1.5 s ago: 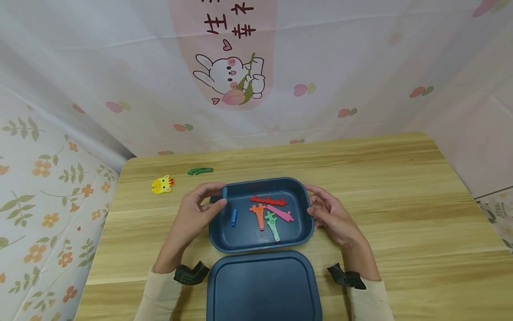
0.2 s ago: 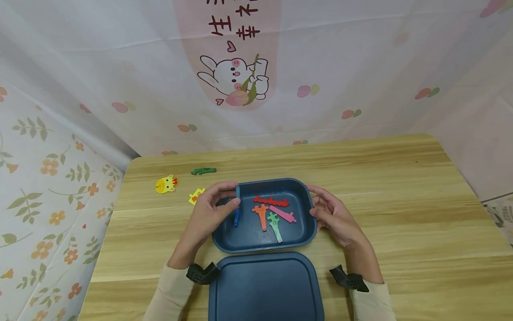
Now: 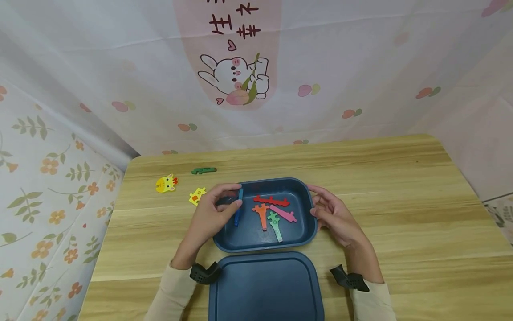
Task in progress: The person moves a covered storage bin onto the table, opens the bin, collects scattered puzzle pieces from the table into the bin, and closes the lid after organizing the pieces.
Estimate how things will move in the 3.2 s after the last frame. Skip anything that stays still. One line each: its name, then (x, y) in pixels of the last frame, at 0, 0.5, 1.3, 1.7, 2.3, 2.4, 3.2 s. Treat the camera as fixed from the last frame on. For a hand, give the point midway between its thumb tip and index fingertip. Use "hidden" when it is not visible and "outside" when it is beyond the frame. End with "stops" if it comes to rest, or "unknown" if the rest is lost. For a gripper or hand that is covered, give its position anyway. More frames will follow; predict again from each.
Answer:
teal blue puzzle piece: (240, 194) (241, 200) (244, 218) stops
left hand: (243, 196) (248, 200) (243, 198) (228, 191) (213, 185) (212, 186) (208, 194)

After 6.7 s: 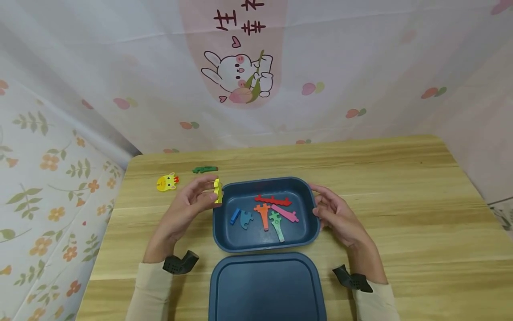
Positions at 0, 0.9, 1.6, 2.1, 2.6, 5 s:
square yellow puzzle piece: (218, 192) (230, 197) (239, 201) (242, 203) (243, 207) (252, 207)
left hand: (218, 187) (231, 192) (241, 198) (246, 202) (250, 207) (191, 180)

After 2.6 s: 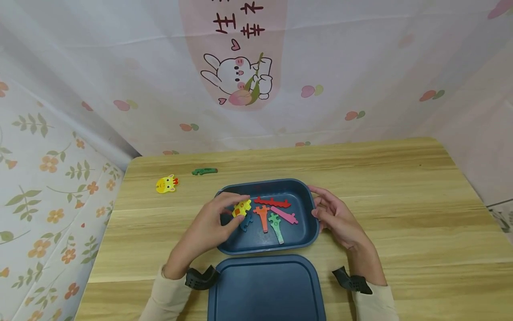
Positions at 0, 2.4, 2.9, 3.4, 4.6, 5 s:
left hand: (249, 209) (190, 182) (183, 181) (183, 181) (177, 186) (175, 186)

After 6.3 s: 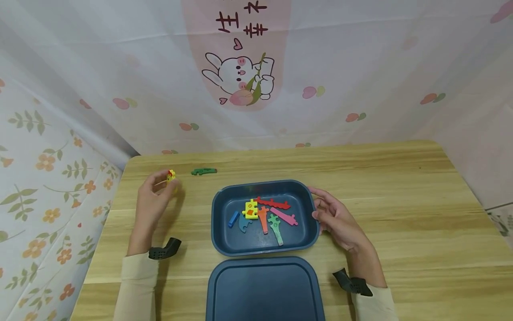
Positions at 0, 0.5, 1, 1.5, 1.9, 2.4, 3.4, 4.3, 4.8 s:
yellow animal-head puzzle piece: (172, 177) (174, 177) (174, 176) (175, 179) (180, 179) (184, 178) (201, 185) (218, 191) (224, 194)
left hand: (174, 175) (175, 175) (176, 174) (177, 175) (179, 173) (183, 173) (201, 181) (219, 187) (225, 190)

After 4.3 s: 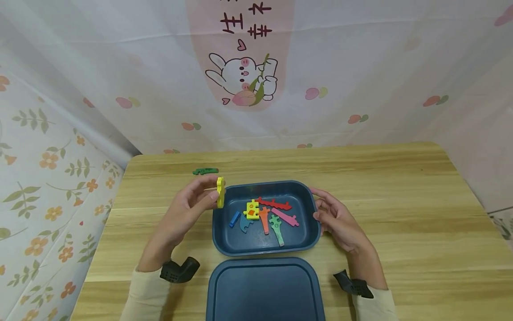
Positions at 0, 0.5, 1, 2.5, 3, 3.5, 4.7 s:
yellow animal-head puzzle piece: (220, 192) (226, 195) (230, 196) (242, 206) (242, 208) (270, 234) (270, 234)
left hand: (221, 187) (227, 190) (231, 192) (250, 207) (253, 210) (254, 212) (242, 199)

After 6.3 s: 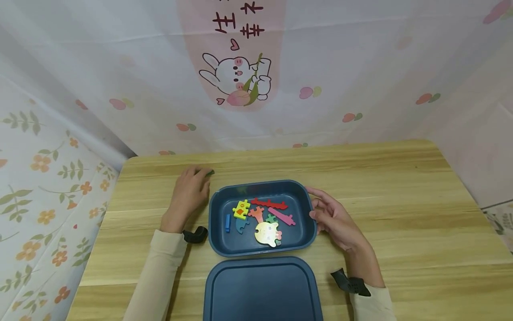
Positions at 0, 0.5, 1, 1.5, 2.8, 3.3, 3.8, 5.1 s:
dark green puzzle piece: (209, 173) (205, 175) (201, 175) (198, 178) (210, 183) (217, 190) (227, 195) (250, 209)
left hand: (212, 176) (205, 176) (204, 174) (204, 177) (213, 183) (220, 189) (232, 196) (259, 211)

